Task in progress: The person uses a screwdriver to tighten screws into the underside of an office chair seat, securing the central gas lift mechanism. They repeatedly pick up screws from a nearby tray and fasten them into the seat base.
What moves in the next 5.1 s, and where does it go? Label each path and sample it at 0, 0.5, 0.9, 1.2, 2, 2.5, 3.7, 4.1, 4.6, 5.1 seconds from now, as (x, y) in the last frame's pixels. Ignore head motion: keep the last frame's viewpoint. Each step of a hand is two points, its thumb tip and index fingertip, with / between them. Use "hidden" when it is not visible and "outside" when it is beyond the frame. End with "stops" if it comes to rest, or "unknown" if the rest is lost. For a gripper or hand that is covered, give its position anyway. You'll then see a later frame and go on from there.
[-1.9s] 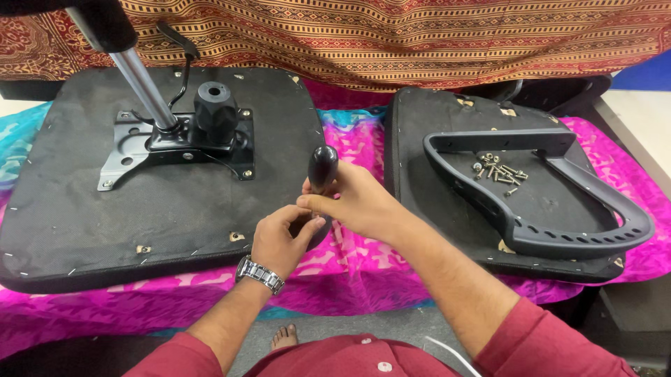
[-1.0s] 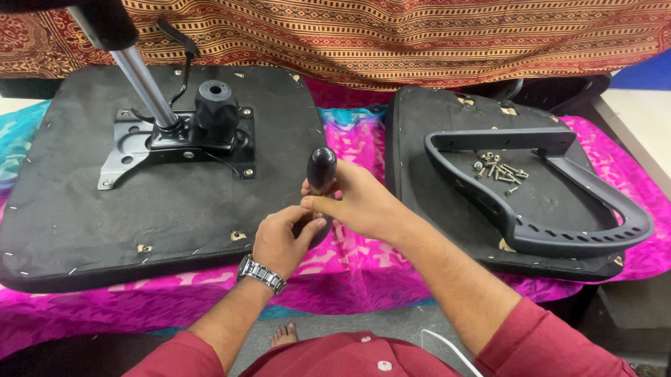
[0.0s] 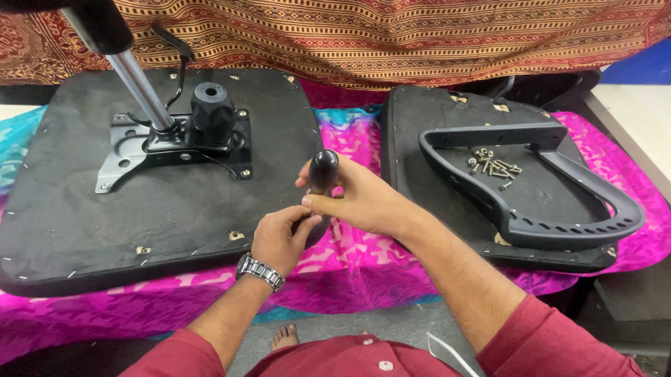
black-handled screwdriver: (322, 182) (322, 181) (329, 186) (315, 182) (324, 179) (312, 176) (312, 180) (308, 173) (317, 176) (309, 172)

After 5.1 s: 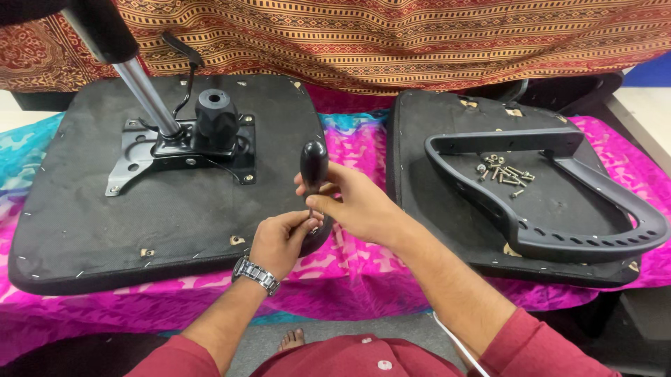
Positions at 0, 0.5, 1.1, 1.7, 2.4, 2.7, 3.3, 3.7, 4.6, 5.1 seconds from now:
black-handled screwdriver: (312, 179) (319, 177) (322, 176) (309, 180) (317, 182) (360, 170) (443, 173) (463, 178) (471, 181) (468, 166)
left hand: (317, 220)/(319, 215) (316, 224)/(317, 216) (317, 222)/(321, 215) (318, 225)/(318, 219) (321, 224)/(319, 220) (311, 224)/(317, 215) (402, 208)/(409, 201) (464, 208)/(464, 189) (431, 222)/(434, 218) (421, 235)/(423, 220)
right hand: (312, 206)/(307, 188) (309, 202)/(318, 181) (312, 200)/(309, 181) (304, 206)/(315, 185) (303, 208)/(319, 188) (338, 174)/(342, 172) (425, 177)/(427, 184) (455, 184)/(460, 175) (466, 189)/(471, 174) (455, 174)/(459, 174)

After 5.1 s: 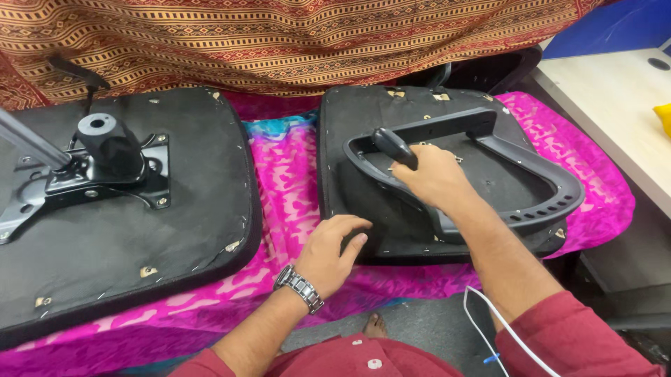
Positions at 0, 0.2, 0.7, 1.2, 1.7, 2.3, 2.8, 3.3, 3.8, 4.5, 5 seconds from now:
black-handled screwdriver: (408, 159) (360, 187) (299, 237) (249, 245) (212, 244) (193, 205) (165, 200) (165, 203) (143, 206) (140, 210) (176, 207)
small silver screw: hidden hidden hidden (224, 260) (188, 261) (184, 261) (164, 266) (164, 265) (162, 265) (160, 265) (175, 263)
left hand: (363, 236)/(365, 220) (339, 233)/(329, 203) (280, 255)/(280, 243) (181, 260)/(191, 249) (184, 263)/(190, 252) (186, 267)/(189, 258) (188, 264)/(192, 257) (189, 262)/(190, 252) (190, 264)/(196, 255) stops
right hand: (395, 168)/(401, 168) (347, 196)/(359, 193) (282, 254)/(282, 250) (227, 257)/(236, 262) (195, 257)/(198, 262) (172, 207)/(183, 209) (136, 203)/(154, 196) (141, 211)/(154, 195) (119, 235)/(124, 207) (111, 245)/(117, 215) (148, 241)/(174, 221)

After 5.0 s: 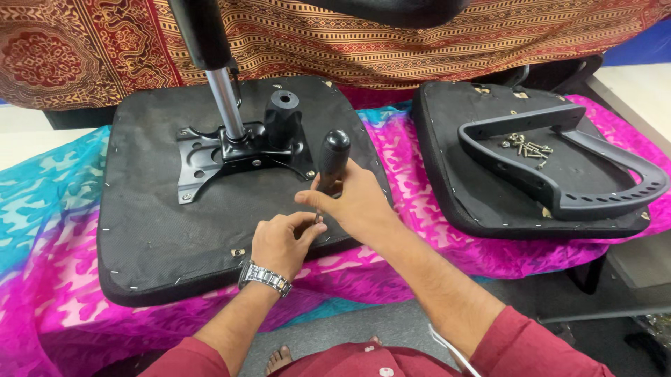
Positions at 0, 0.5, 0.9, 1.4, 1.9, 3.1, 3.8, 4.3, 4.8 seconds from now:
black-handled screwdriver: (329, 172) (318, 167) (320, 169) (334, 172) (324, 167) (325, 170) (320, 171) (339, 170) (313, 170)
right hand: (309, 199)/(323, 184) (311, 193)/(303, 171) (307, 194)/(300, 175) (311, 195)/(323, 186) (308, 198)/(301, 181) (305, 197)/(306, 174) (307, 199)/(299, 177) (313, 192)/(322, 186) (309, 201)/(297, 175)

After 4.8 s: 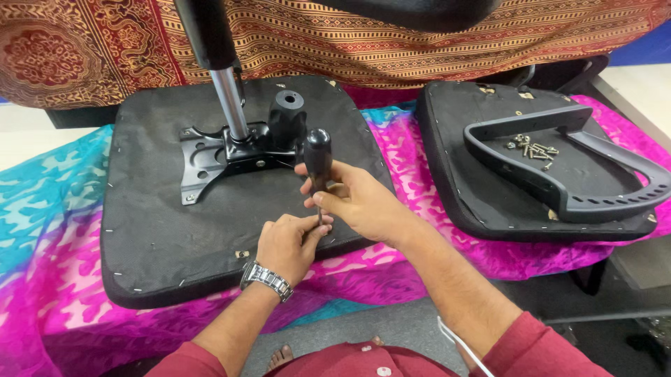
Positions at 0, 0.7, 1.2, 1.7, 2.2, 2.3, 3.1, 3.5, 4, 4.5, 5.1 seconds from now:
black-handled screwdriver: (318, 172) (334, 171) (340, 177) (328, 172) (336, 171) (327, 170) (329, 176) (342, 173) stops
right hand: (314, 203)/(302, 177) (316, 193)/(310, 180) (312, 200)/(320, 174) (313, 200)/(312, 190) (313, 194)/(310, 180) (313, 194)/(307, 180) (310, 198)/(323, 181) (316, 196)/(315, 175) (317, 202)/(327, 195) (315, 197)/(315, 186) (318, 199)/(320, 189)

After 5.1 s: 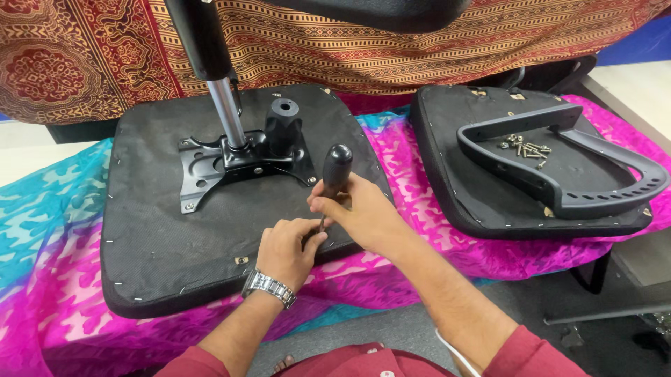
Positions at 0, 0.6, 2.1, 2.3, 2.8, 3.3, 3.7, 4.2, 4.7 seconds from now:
black-handled screwdriver: (332, 182) (333, 177) (320, 188) (329, 186) (344, 183) (332, 178) (312, 188) (322, 190) (338, 190)
right hand: (313, 205)/(316, 196) (315, 195)/(315, 182) (309, 214)/(304, 199) (310, 204)/(316, 193) (319, 201)/(325, 194) (316, 201)/(314, 179) (310, 208)/(314, 194) (306, 216)/(303, 192) (316, 206)/(326, 204)

